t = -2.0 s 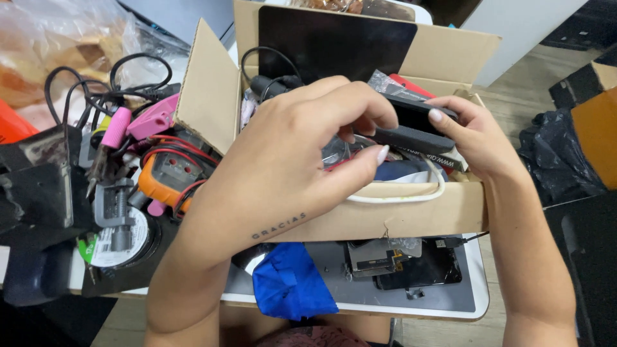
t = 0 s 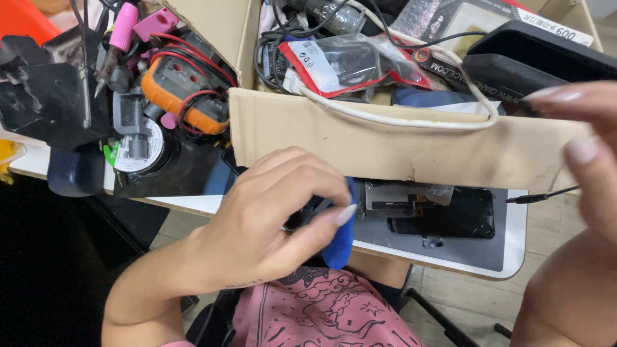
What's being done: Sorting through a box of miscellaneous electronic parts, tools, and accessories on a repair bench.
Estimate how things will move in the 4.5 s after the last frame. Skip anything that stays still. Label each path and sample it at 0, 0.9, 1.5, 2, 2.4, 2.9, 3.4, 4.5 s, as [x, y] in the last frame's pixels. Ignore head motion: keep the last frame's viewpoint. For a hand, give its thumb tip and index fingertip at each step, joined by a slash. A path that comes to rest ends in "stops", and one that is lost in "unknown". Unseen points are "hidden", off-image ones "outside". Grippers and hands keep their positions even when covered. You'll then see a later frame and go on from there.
blue cleaning cloth: [337, 229] [447, 75] outside outside outside outside outside [602, 71]
left hand: [347, 207]/[343, 202] outside outside outside outside outside outside [516, 24]/[543, 25]
right hand: [546, 170]/[522, 120] [483, 157]/[468, 127] outside outside [560, 1]/outside outside outside outside

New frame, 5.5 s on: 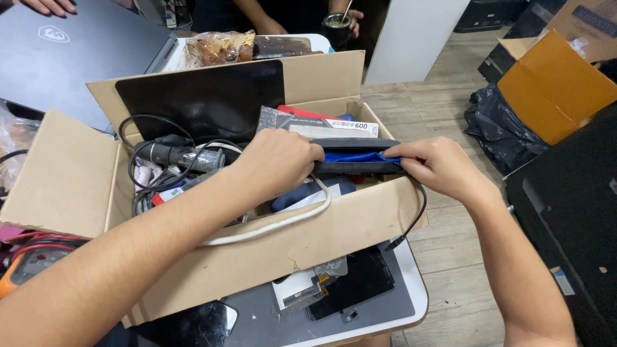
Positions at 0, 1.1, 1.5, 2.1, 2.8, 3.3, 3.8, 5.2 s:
blue cleaning cloth: [355, 157] [357, 167] [357, 169] [354, 163] [348, 153] [342, 149] [316, 128] hidden
black hard glasses case: [355, 157] [355, 165] [355, 165] [340, 152] [294, 146] [248, 129] [209, 151] [202, 139]
left hand: [306, 161]/[311, 162] [312, 186]/[313, 175] [307, 179]/[304, 180] [276, 175]/[271, 181] [239, 177]/[225, 151] [222, 172]/[170, 72] [218, 181]/[209, 126] [211, 173]/[205, 105]
right hand: [407, 159]/[386, 155] [410, 168]/[394, 164] [401, 176]/[392, 176] [366, 179]/[377, 110] [388, 127]/[373, 103] [386, 145]/[381, 84] [344, 122]/[334, 104] [309, 154]/[314, 89]

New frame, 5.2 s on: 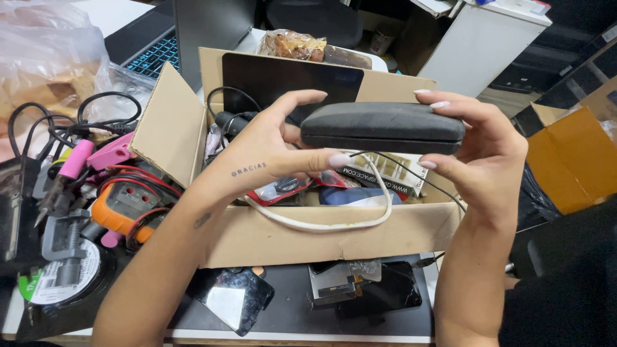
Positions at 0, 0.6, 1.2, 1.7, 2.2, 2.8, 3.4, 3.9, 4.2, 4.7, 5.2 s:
black hard glasses case: [382, 127] [400, 134] [356, 176] [38, 84] [35, 143] [28, 165] stops
Qianli blade blister pack: [381, 172] [381, 172] [381, 172] [381, 172] [381, 172] [381, 172] [389, 164] [400, 161] [425, 113] [418, 156] [384, 167]
left hand: [343, 159]/[328, 99] [350, 158]/[332, 114] [345, 224]/[341, 140] [80, 109]/[2, 100] [84, 152]/[5, 156] [286, 105]/[272, 100] [381, 149]/[385, 130] [386, 158]/[380, 138] [406, 127]/[391, 100] [400, 172]/[389, 143] [363, 173]/[360, 135]
right hand: [421, 163]/[442, 109] [421, 161]/[450, 110] [387, 182]/[392, 129] [425, 166]/[416, 144] [446, 178]/[438, 138] [451, 161]/[440, 135] [449, 163]/[438, 134] [445, 167]/[440, 135] [460, 158]/[462, 122] [477, 164]/[488, 111] [440, 153]/[438, 130]

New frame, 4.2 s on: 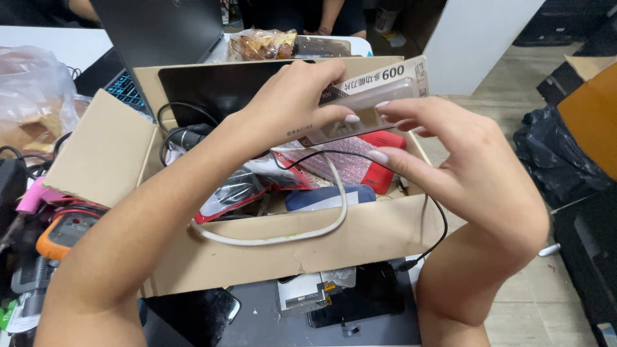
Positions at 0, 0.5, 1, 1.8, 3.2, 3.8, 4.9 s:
Qianli blade blister pack: [366, 101] [345, 155] [313, 172] [248, 90] [299, 162] [304, 183] [316, 234]
left hand: [353, 120]/[330, 93] [314, 179]/[301, 147] [264, 187]/[265, 143] [203, 94]/[186, 95] [196, 133]/[210, 126] [185, 127]/[183, 162] [211, 154]/[182, 192]
right hand: [382, 154]/[384, 111] [403, 158]/[409, 93] [363, 151]/[363, 123] [288, 171]/[284, 136] [371, 132]/[372, 129] [396, 146]/[390, 155] [419, 213]/[439, 240]

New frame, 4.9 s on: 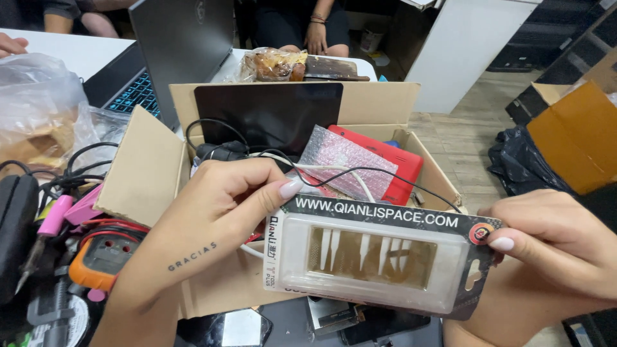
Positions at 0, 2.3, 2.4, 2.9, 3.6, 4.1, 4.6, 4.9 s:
Qianli blade blister pack: [376, 255] outside [15, 167] [92, 188] stops
bubble wrap pouch: [345, 166] [345, 166] [345, 166] [345, 166] [343, 166] [339, 111] [321, 115] [315, 131]
left hand: [293, 181]/[261, 219] outside outside outside [206, 171]/[195, 197] [287, 166]/[271, 170] [317, 164]/[312, 169] [322, 168]/[316, 170]
right hand: [493, 238]/[501, 260] [434, 188]/[418, 175] [434, 194]/[416, 178] [424, 190]/[410, 184] [371, 168]/[374, 155] [369, 141]/[371, 142] [350, 148]/[336, 141] [343, 156]/[331, 154]

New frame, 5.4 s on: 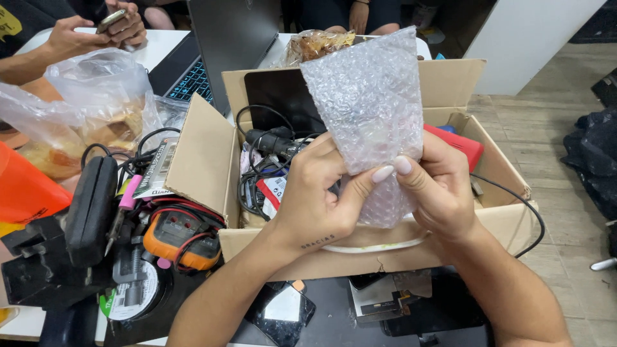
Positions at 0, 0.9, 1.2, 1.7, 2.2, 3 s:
bubble wrap pouch: [370, 125] [375, 133] [374, 130] [370, 153] [392, 136] [381, 174]
left hand: [384, 169]/[387, 161] [386, 193]/[372, 184] [374, 165]/[369, 156] [384, 178]/[374, 170] [366, 153]/[371, 151] [374, 163]/[345, 181]
right hand: [402, 161]/[393, 166] [426, 142]/[415, 132] [417, 155]/[413, 159] [418, 170]/[414, 177] [425, 144]/[420, 139] [398, 169]/[388, 176]

